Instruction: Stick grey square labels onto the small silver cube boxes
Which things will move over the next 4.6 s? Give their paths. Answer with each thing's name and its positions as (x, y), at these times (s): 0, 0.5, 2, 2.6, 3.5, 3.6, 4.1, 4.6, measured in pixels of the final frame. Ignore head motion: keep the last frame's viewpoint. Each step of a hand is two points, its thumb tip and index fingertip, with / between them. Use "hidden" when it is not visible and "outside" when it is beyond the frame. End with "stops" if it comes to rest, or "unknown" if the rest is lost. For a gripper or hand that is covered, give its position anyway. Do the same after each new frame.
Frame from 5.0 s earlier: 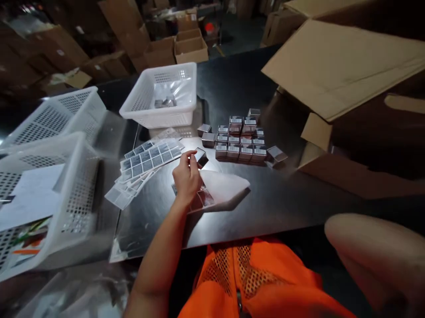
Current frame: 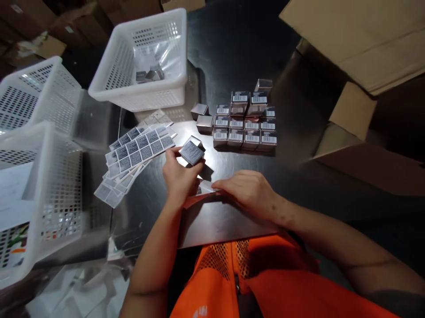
white label backing sheet: (209, 190) (237, 239) stops
small silver cube box: (193, 153) (195, 152) (230, 174) (240, 196) (413, 122) (408, 122) (415, 122) hidden
grey square label: (207, 187) (235, 227) (232, 175) (236, 198) hidden hidden hidden hidden
left hand: (200, 162)/(183, 151) (207, 162)/(189, 146) (228, 184)/(226, 163) (225, 187)/(228, 177) (228, 178)/(229, 171) (229, 178)/(230, 171) (238, 186)/(236, 178) (231, 174)/(229, 172)
right hand: (221, 189)/(214, 189) (246, 222)/(248, 216) (236, 171)/(257, 150) (241, 207)/(224, 171) (399, 134)/(422, 113) (395, 133)/(412, 114) (402, 134)/(413, 118) unknown

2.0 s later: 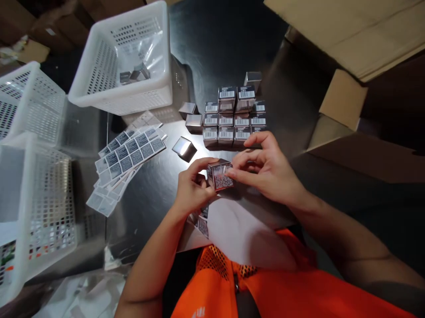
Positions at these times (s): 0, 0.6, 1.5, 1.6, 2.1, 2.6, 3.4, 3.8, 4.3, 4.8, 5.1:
white label backing sheet: (239, 230) (239, 230) (239, 230) (239, 230) (239, 230) (239, 230) (218, 204) (232, 209) (249, 217) stops
small silver cube box: (220, 175) (225, 195) (409, 107) (404, 108) (411, 106) hidden hidden hidden hidden hidden hidden
small silver cube box: (246, 97) (246, 97) (246, 97) (246, 97) (246, 97) (246, 97) (246, 97) (246, 97) (250, 88) (208, 163) (218, 168)
grey square label: (222, 177) (227, 200) hidden hidden hidden hidden hidden hidden hidden hidden hidden
grey square label: hidden hidden hidden hidden hidden hidden (199, 179) (242, 127) (225, 127) (244, 142) (224, 167)
left hand: (220, 185)/(216, 163) (213, 190)/(218, 178) (217, 180)/(220, 171) (218, 180)/(221, 171) (228, 187)/(228, 178) (220, 176)/(221, 172) (184, 155)/(186, 157) (183, 156)/(190, 160) (191, 157)/(207, 161) (214, 175)/(205, 150) (216, 178)/(213, 156)
right hand: (225, 172)/(246, 148) (231, 210)/(214, 172) (392, 121)/(414, 97) (387, 120)/(404, 99) (394, 120)/(405, 102) unknown

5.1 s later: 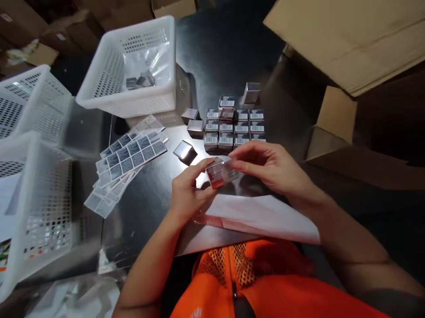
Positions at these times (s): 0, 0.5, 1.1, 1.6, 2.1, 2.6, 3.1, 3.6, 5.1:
white label backing sheet: (256, 216) (256, 216) (256, 216) (256, 216) (256, 216) (236, 173) (241, 232) stops
small silver cube box: (218, 172) (220, 176) (220, 177) (219, 178) (191, 159) (191, 156) (190, 154) (220, 176) (222, 177)
grey square label: (224, 170) (221, 177) (220, 176) (220, 177) (191, 158) (192, 155) hidden hidden hidden
grey square label: hidden hidden hidden hidden hidden (198, 193) (216, 213) (228, 180) (225, 179)
left hand: (216, 182)/(213, 160) (217, 183)/(214, 163) (217, 184)/(215, 163) (218, 185)/(215, 164) (201, 168)/(185, 153) (200, 164)/(185, 156) (200, 163)/(186, 150) (222, 192)/(210, 169) (222, 190)/(210, 169)
right hand: (230, 166)/(229, 154) (223, 173)/(232, 143) (223, 172)/(233, 145) (222, 172)/(233, 147) (227, 175)/(232, 149) (206, 195)/(200, 192) (227, 211)/(230, 210) (232, 175)/(236, 145) (230, 175)/(238, 148)

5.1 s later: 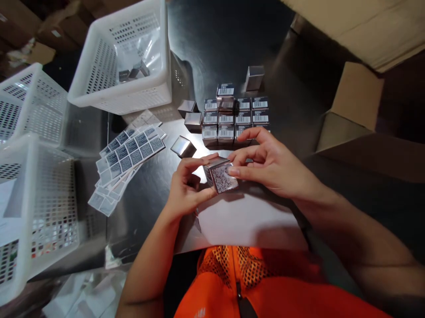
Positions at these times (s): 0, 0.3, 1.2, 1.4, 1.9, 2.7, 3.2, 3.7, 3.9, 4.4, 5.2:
white label backing sheet: (246, 223) (246, 223) (246, 223) (246, 223) (246, 223) (221, 192) (216, 172) (240, 171) (244, 175) (221, 195) (234, 226)
small silver cube box: (221, 174) (221, 174) (318, 173) outside outside hidden hidden hidden hidden hidden hidden
small silver cube box: (225, 95) (225, 95) (225, 95) (225, 95) (225, 95) (225, 95) (225, 95) (225, 95) (225, 95) (225, 95) (210, 158)
grey square label: (224, 178) (224, 177) (313, 186) hidden hidden hidden hidden hidden hidden hidden hidden
grey square label: hidden hidden hidden hidden hidden hidden hidden (202, 176) (198, 186) (233, 72) (216, 144)
left hand: (222, 189)/(207, 166) (222, 189)/(207, 166) (222, 207)/(213, 167) (221, 201)/(214, 168) (227, 198)/(218, 168) (179, 156)/(175, 149) (199, 170)/(194, 162) (193, 162)/(194, 148) (200, 168)/(194, 151) (188, 173)/(196, 174) (214, 176)/(202, 151)
right hand: (228, 173)/(238, 143) (226, 174)/(238, 143) (330, 191)/(307, 123) outside outside/(420, 129) (234, 197)/(229, 174) (201, 178)/(199, 162) (207, 173)/(202, 170) (200, 184)/(197, 181) (242, 63)/(246, 64) (224, 173)/(226, 168)

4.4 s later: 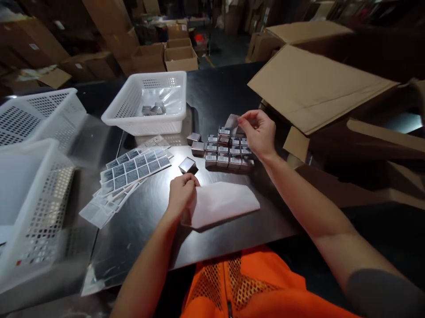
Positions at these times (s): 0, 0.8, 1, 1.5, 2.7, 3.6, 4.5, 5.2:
white label backing sheet: (220, 203) (233, 220) (233, 220) (233, 220) (233, 220) (233, 220) (233, 220) (224, 185)
small silver cube box: (224, 135) (212, 175) (212, 179) (221, 187) (222, 187) (223, 191) (191, 170) (188, 169)
grey square label: (232, 123) (222, 162) (248, 161) (225, 185) (225, 185) (227, 191) (192, 171) (187, 170)
left hand: (193, 186)/(200, 187) (216, 187)/(207, 168) (215, 186)/(208, 169) (217, 191)/(216, 175) (217, 191)/(216, 175) (220, 196)/(220, 179) (200, 177)/(190, 165) (195, 173)/(184, 167)
right hand: (238, 120)/(240, 120) (225, 184)/(229, 177) (241, 174)/(250, 166) (230, 181)/(235, 164) (228, 181)/(234, 164) (228, 190)/(226, 167) (210, 186)/(214, 166) (193, 204)/(191, 204)

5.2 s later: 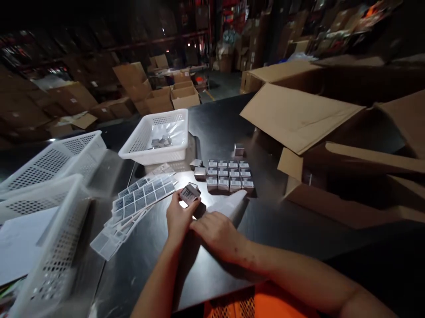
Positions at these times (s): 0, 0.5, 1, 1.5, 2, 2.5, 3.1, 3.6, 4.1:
white label backing sheet: (224, 208) (223, 208) (227, 211) (226, 213) (231, 242) stops
small silver cube box: (190, 194) (188, 192) (188, 194) (189, 193) (202, 204) (211, 207) stops
grey square label: hidden hidden hidden (194, 226) (219, 199) (214, 208) stops
left hand: (196, 198)/(186, 193) (196, 194)/(185, 195) (197, 195)/(184, 197) (198, 194)/(188, 196) (212, 214)/(202, 191) (211, 220)/(211, 195) stops
right hand: (195, 230)/(193, 231) (198, 231)/(194, 235) (198, 226)/(195, 227) (195, 234)/(195, 240) (223, 191)/(226, 180) (217, 203)/(222, 182) stops

